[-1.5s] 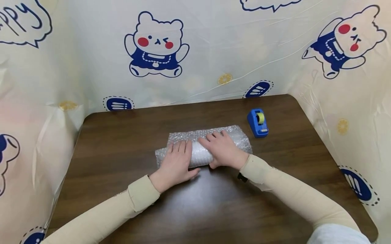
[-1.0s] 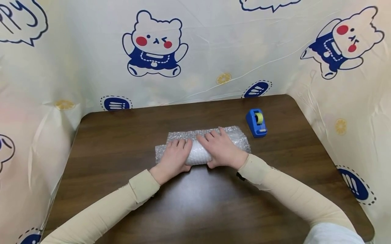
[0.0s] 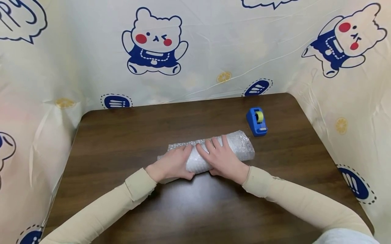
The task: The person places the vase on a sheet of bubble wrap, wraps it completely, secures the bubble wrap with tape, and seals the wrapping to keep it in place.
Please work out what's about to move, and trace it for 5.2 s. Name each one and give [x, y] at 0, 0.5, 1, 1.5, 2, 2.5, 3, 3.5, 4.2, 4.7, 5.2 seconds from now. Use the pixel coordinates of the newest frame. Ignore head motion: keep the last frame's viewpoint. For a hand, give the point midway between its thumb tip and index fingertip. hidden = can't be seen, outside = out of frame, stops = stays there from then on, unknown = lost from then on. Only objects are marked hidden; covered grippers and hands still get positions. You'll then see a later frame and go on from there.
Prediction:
white vase in bubble wrap: [206, 155] [206, 154] [205, 152] [204, 150] [206, 155] [205, 151] [203, 147] [205, 149] [205, 153] [206, 153] [205, 149]
left hand: [187, 164] [188, 158] [188, 158] [185, 157] [185, 162] [185, 158] [186, 155] [185, 156] [187, 159] [186, 159] [185, 153]
right hand: [198, 158] [197, 157] [196, 154] [195, 154] [198, 154] [196, 155] [194, 149] [195, 152] [196, 158] [195, 155] [194, 152]

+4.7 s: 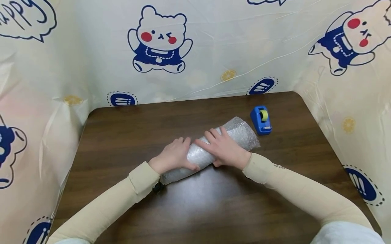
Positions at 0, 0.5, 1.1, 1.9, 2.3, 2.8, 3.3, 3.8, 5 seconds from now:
white vase in bubble wrap: [210, 150] [208, 146] [207, 144] [205, 141] [203, 137] [201, 136] [201, 143] stops
left hand: [189, 156] [188, 151] [189, 147] [187, 145] [186, 141] [186, 140] [194, 144] [192, 142] [196, 132]
right hand: [198, 153] [198, 149] [195, 144] [194, 141] [198, 141] [197, 136] [201, 141] stops

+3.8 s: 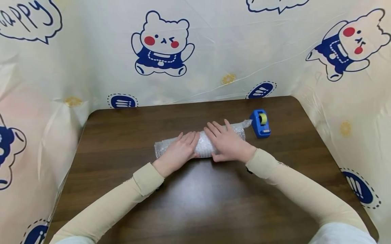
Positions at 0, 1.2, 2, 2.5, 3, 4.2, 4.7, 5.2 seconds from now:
left hand: [193, 145] [197, 135] [193, 147] stops
right hand: [202, 143] [199, 143] [207, 138] [261, 117] [264, 127] [262, 122] [264, 127] [265, 137]

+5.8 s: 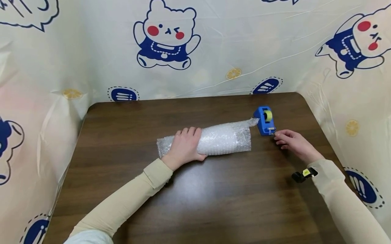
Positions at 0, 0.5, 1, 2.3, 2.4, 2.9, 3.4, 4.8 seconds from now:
blue tape dispenser: [265, 121] [265, 120] [266, 122] [263, 129] [263, 129] [264, 129] [263, 129] [266, 122]
right hand: [270, 134] [270, 122] [268, 123] [268, 129] [268, 126] [268, 128] [268, 129] [272, 126]

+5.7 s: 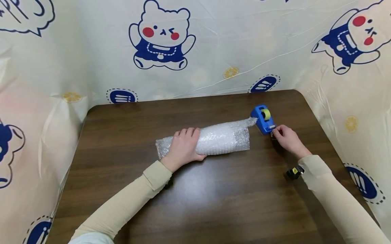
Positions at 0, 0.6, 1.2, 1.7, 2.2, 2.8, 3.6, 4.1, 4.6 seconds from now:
piece of clear tape: [272, 136] [271, 136] [259, 116] [216, 113] [204, 125] [207, 134] stops
right hand: [269, 132] [268, 135] [254, 116] [212, 112] [200, 127] [203, 135] [204, 139] stops

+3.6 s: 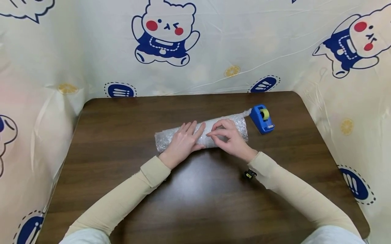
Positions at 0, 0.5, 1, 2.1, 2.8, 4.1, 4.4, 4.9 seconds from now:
right hand: [204, 137] [205, 140] [204, 138] [204, 144] [205, 144] [215, 144] [203, 130] [202, 135]

